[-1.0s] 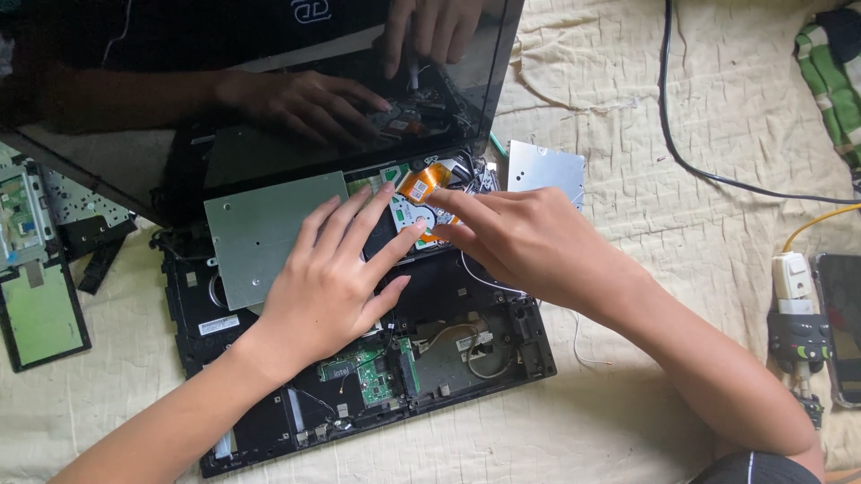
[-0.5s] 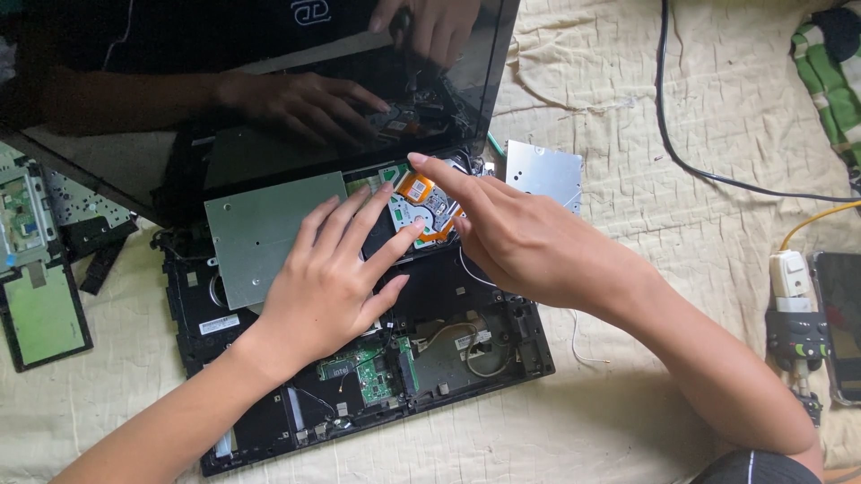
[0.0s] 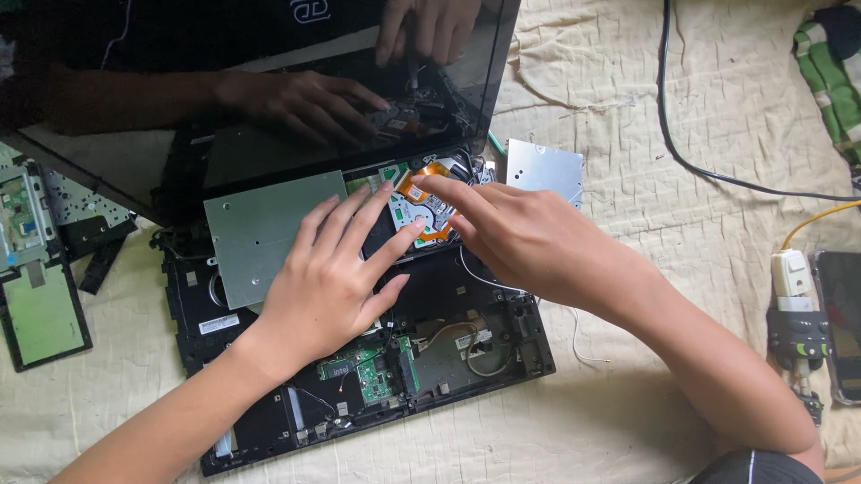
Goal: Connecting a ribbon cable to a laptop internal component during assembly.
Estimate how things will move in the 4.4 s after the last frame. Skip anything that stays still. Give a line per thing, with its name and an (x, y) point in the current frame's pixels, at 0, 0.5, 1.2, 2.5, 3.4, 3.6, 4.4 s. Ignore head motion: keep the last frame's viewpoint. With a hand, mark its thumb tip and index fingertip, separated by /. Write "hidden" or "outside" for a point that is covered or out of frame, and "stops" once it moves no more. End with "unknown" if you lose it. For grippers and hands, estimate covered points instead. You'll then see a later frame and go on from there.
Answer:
right hand: (459, 228)/(424, 179) (437, 232)/(431, 187) (462, 217)/(435, 137) (448, 216)/(422, 155) (467, 222)/(428, 155) (440, 222)/(444, 187) (441, 226)/(445, 185)

